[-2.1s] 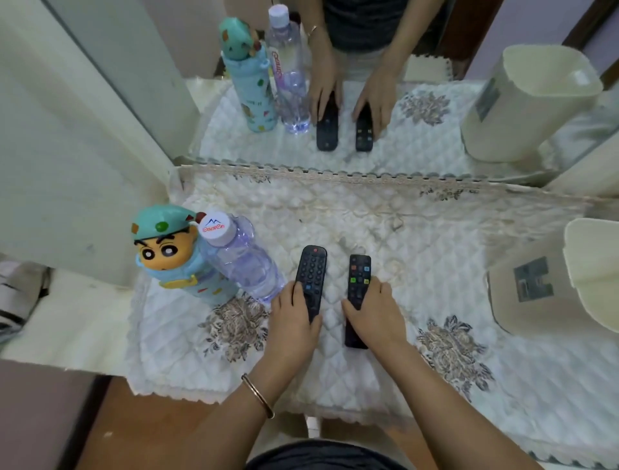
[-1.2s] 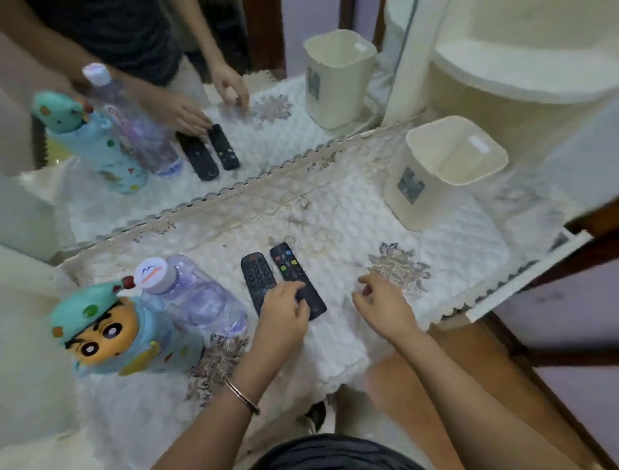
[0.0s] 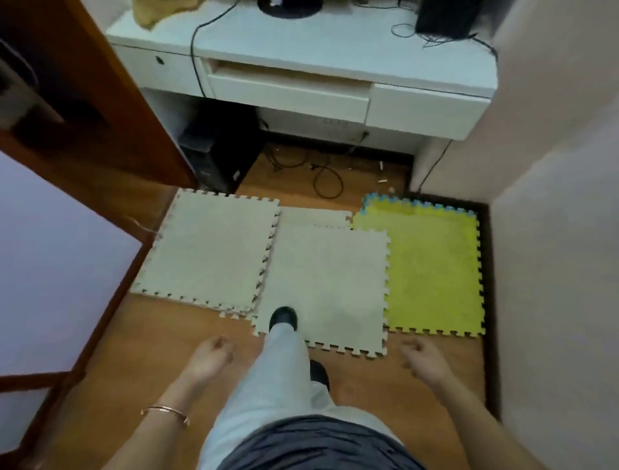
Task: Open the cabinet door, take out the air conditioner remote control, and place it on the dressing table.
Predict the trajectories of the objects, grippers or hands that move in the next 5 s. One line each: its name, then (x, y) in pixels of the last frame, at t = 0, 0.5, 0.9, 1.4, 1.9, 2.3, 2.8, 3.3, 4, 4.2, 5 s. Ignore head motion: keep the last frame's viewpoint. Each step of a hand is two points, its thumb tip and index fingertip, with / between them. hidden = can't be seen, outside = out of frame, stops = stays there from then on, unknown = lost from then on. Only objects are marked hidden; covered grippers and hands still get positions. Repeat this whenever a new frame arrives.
left hand: (235, 342)/(236, 343) (291, 223)/(289, 226) (329, 171)/(327, 177) (382, 143)/(377, 150) (380, 128)/(377, 135) (403, 68)/(401, 74) outside unknown

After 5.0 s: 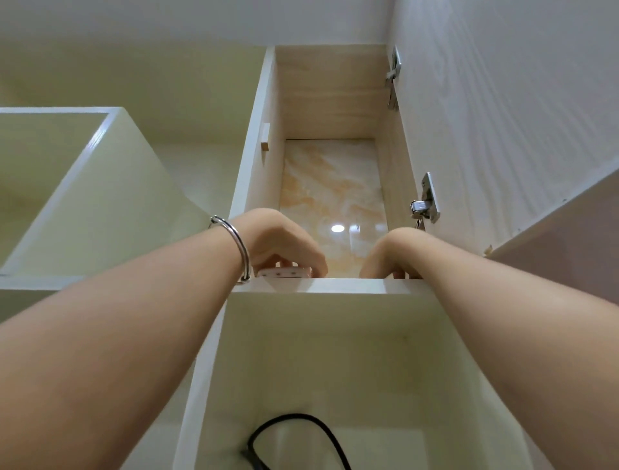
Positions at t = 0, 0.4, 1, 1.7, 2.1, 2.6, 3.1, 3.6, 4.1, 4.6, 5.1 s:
red and white air conditioner remote: (284, 272) (281, 268) (105, 307) hidden hidden hidden hidden hidden hidden hidden hidden
red and white air conditioner remote: hidden (388, 272) (318, 297) hidden hidden hidden hidden hidden hidden hidden hidden
left hand: (313, 285)/(303, 288) (317, 270)/(295, 271) (109, 337)/(97, 259) unknown
right hand: (371, 288)/(386, 301) (351, 281)/(369, 293) (263, 300)/(287, 306) unknown

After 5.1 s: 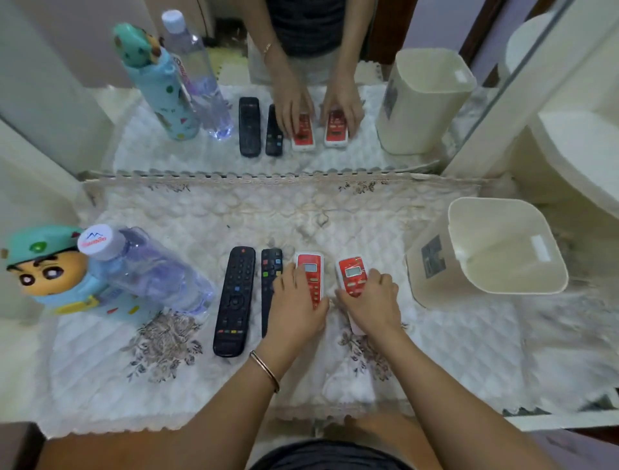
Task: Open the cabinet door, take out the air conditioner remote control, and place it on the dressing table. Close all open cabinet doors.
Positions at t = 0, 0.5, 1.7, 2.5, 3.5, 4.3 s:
red and white air conditioner remote: (309, 285) (302, 272) (302, 312) hidden hidden hidden
red and white air conditioner remote: (355, 289) (348, 284) (350, 323) hidden hidden hidden
left hand: (327, 293)/(299, 259) (323, 293)/(294, 250) outside outside outside unknown
right hand: (338, 289)/(368, 276) (332, 278)/(361, 263) outside outside outside unknown

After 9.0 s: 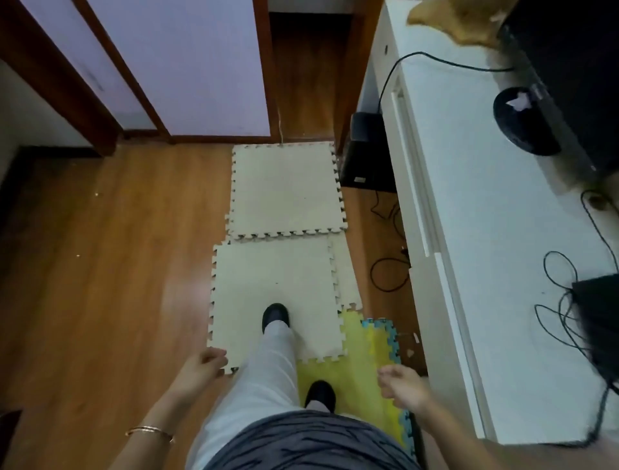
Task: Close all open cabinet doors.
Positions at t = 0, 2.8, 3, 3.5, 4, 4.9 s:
left hand: (226, 361)/(229, 364) outside outside outside unknown
right hand: (381, 380)/(379, 377) outside outside outside unknown

